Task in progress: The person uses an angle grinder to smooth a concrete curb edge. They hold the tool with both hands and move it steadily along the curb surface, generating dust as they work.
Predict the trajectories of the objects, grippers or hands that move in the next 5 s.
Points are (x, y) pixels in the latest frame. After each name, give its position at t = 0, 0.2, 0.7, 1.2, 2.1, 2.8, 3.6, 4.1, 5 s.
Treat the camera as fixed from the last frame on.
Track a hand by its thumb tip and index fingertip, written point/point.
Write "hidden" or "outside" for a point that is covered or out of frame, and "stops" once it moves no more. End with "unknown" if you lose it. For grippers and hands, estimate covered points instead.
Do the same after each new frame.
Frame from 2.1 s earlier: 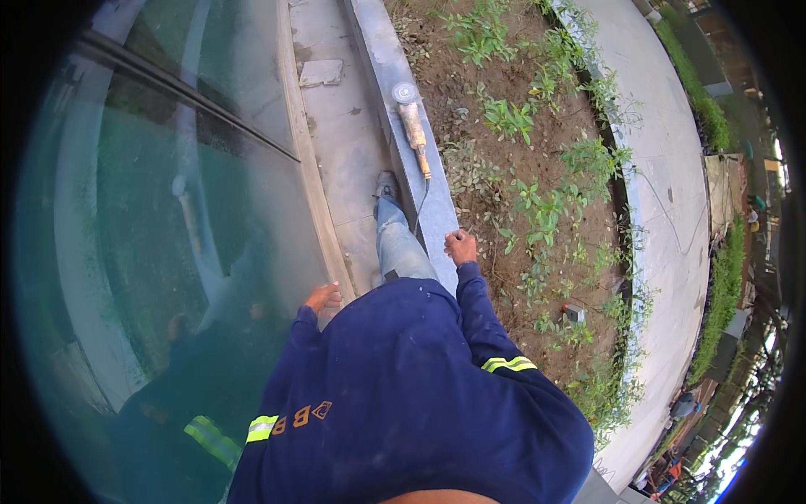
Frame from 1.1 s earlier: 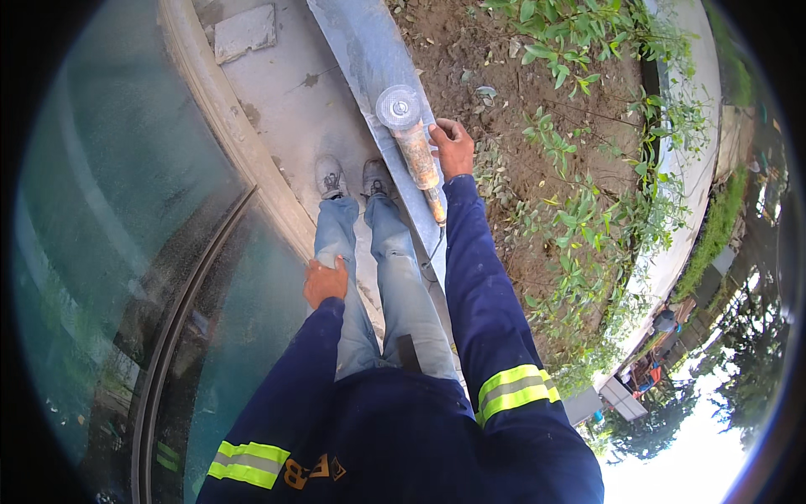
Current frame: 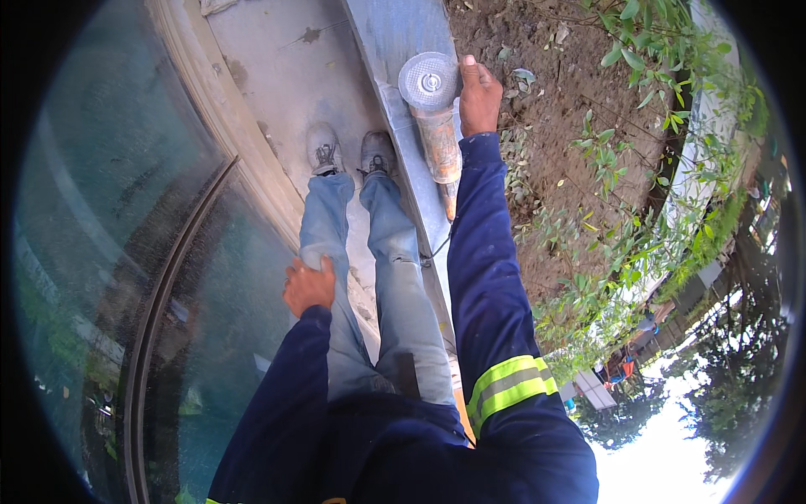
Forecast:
dusty corded angle grinder: (438, 134) (436, 132) (439, 133) (437, 134) (438, 134) (437, 134) (438, 136) (439, 137) (424, 190)
left hand: (324, 259)/(300, 267) (324, 260)/(300, 267) (323, 259)/(298, 267) (324, 259)/(299, 267) (326, 260)/(300, 268) (327, 260)/(303, 269) (327, 260)/(301, 269) (328, 261)/(303, 269) (340, 258)/(313, 251)
right hand: (465, 58)/(453, 70) (458, 63)/(450, 68) (456, 72)/(452, 66) (449, 53)/(447, 55) (454, 80)/(455, 90) (431, 92)/(451, 90) (454, 100)/(453, 100) (458, 109)/(456, 108) (416, 217)/(422, 195)

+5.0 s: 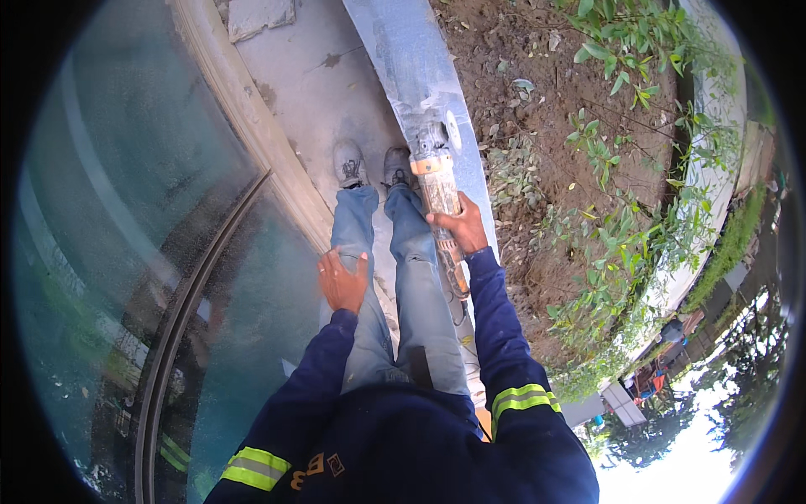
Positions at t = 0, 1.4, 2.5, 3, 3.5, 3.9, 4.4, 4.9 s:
dusty corded angle grinder: (440, 195) (457, 177) (449, 165) (447, 164) (463, 177) (473, 173) (454, 160) (450, 152)
left hand: (365, 259)/(341, 252) (452, 203)/(420, 187) (475, 187)/(468, 172) (474, 184)/(464, 165) (482, 196)/(464, 179) (483, 223)/(462, 183) (378, 282)/(338, 270) (374, 267)/(344, 265)
right hand: (432, 218)/(438, 199) (444, 232)/(454, 223) (439, 230)/(450, 221) (441, 235)/(461, 223) (473, 200)/(484, 180) (450, 172)/(470, 154) (434, 167)/(464, 148) (429, 156)/(457, 139)

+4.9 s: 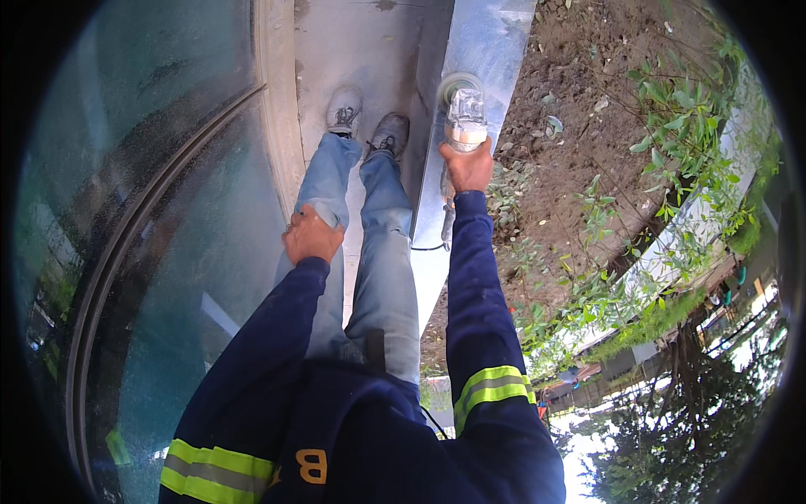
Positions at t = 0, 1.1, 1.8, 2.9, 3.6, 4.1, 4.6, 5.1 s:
dusty corded angle grinder: (462, 149) (492, 186) (483, 190) (458, 161) (462, 150) (455, 143) (459, 155) (457, 141)
left hand: (337, 228)/(306, 216) (447, 257)/(440, 219) (434, 233)/(431, 234) (335, 239)/(305, 210) (338, 238)/(309, 215) stops
right hand: (442, 144)/(474, 140) (505, 165)/(505, 157) (497, 169)/(497, 161) (438, 155)/(470, 151) (442, 141)/(475, 139) (437, 138)/(470, 134) (440, 152)/(472, 149) (438, 134)/(470, 131)

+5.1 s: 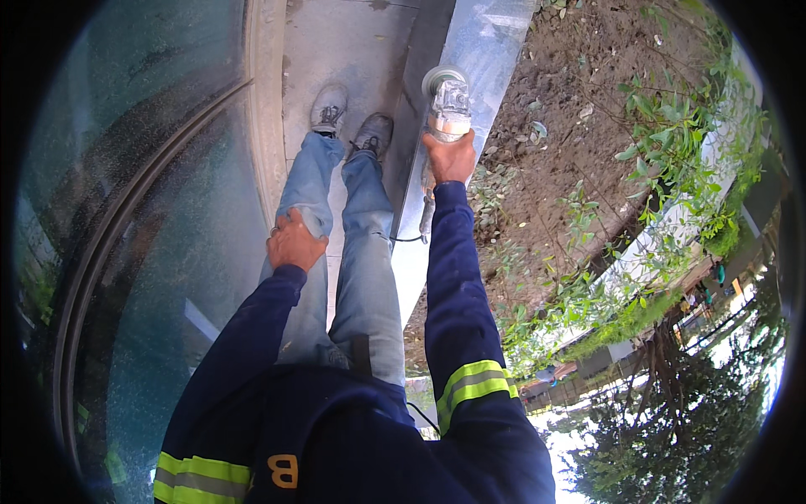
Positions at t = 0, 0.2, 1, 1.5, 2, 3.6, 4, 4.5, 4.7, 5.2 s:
dusty corded angle grinder: (445, 142) (443, 148) (442, 142) (446, 134) (447, 130) (450, 131) (449, 118) (435, 115) (442, 108) (446, 114)
left hand: (321, 240)/(293, 216) (323, 239)/(294, 215) (322, 240)/(293, 216) (322, 238)/(294, 216) (321, 239)/(293, 216) (337, 225)/(313, 195) (445, 187)/(426, 169) (427, 178)/(414, 168) (438, 173)/(422, 162) (436, 173)/(421, 166)
right hand: (426, 135)/(458, 133) (425, 140)/(456, 138) (422, 137)/(454, 134) (425, 126)/(458, 125) (424, 122)/(457, 121) (432, 121)/(463, 121) (431, 110)/(464, 111) (414, 112)/(448, 113) (422, 104)/(457, 108) (427, 103)/(460, 106)

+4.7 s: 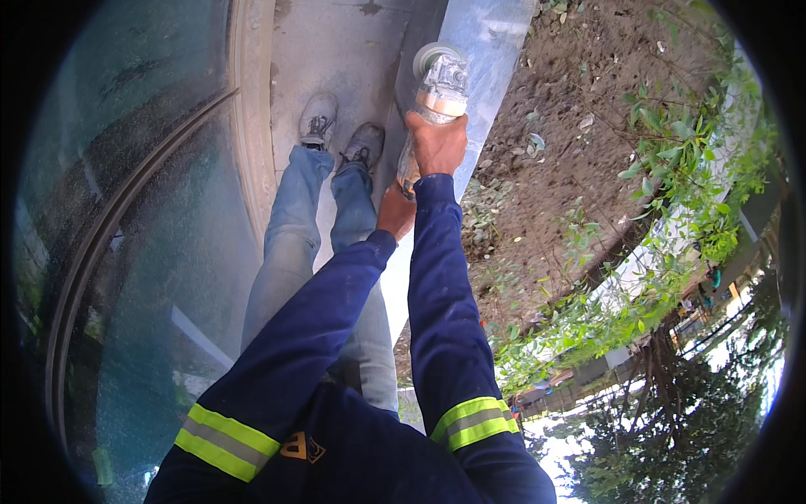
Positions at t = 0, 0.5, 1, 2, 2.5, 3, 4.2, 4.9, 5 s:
dusty corded angle grinder: (433, 120) (437, 126) (427, 137) (428, 126) (419, 137) (413, 137) (414, 130) (419, 115) (428, 113)
left hand: (428, 189)/(411, 177) (427, 189)/(411, 181) (420, 200)/(405, 189) (426, 193)/(408, 182) (411, 204)/(398, 195) (409, 206)/(398, 198) (414, 199)/(401, 192) (419, 188)/(401, 178) (427, 185)/(410, 179)
right hand: (410, 116)/(449, 119) (416, 115)/(452, 117) (406, 129)/(442, 128) (406, 119)/(444, 120) (397, 135)/(433, 135) (390, 135)/(427, 134) (390, 130)/(428, 130) (395, 111)/(435, 112) (405, 108)/(444, 110)

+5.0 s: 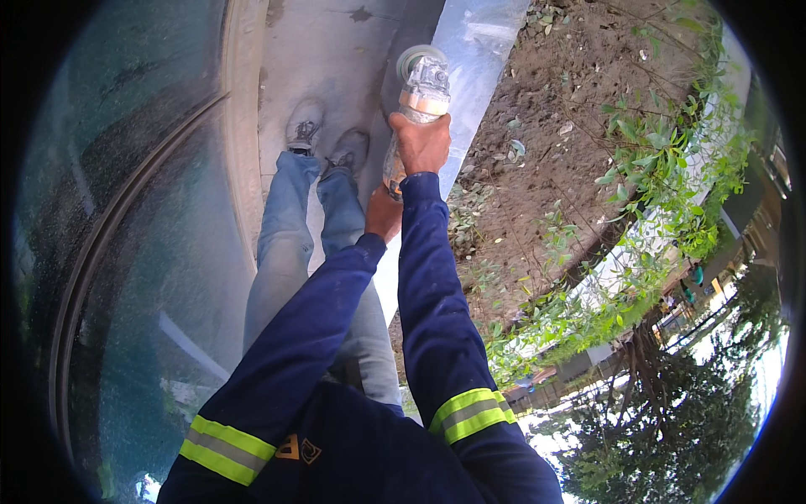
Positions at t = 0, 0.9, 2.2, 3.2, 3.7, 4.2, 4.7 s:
dusty corded angle grinder: (416, 121) (404, 141) (408, 137) (417, 152) (404, 150) (402, 165) (418, 168)
left hand: (414, 191)/(396, 184) (404, 207)/(390, 200) (400, 204)/(387, 196) (398, 216)/(389, 207) (397, 214)/(386, 205) (392, 226)/(381, 216) (401, 225)/(388, 217)
right hand: (395, 117)/(431, 119) (383, 138)/(418, 138) (387, 135)/(422, 136) (398, 149)/(432, 152) (383, 151)/(418, 149) (382, 164)/(414, 161) (398, 163)/(431, 160)

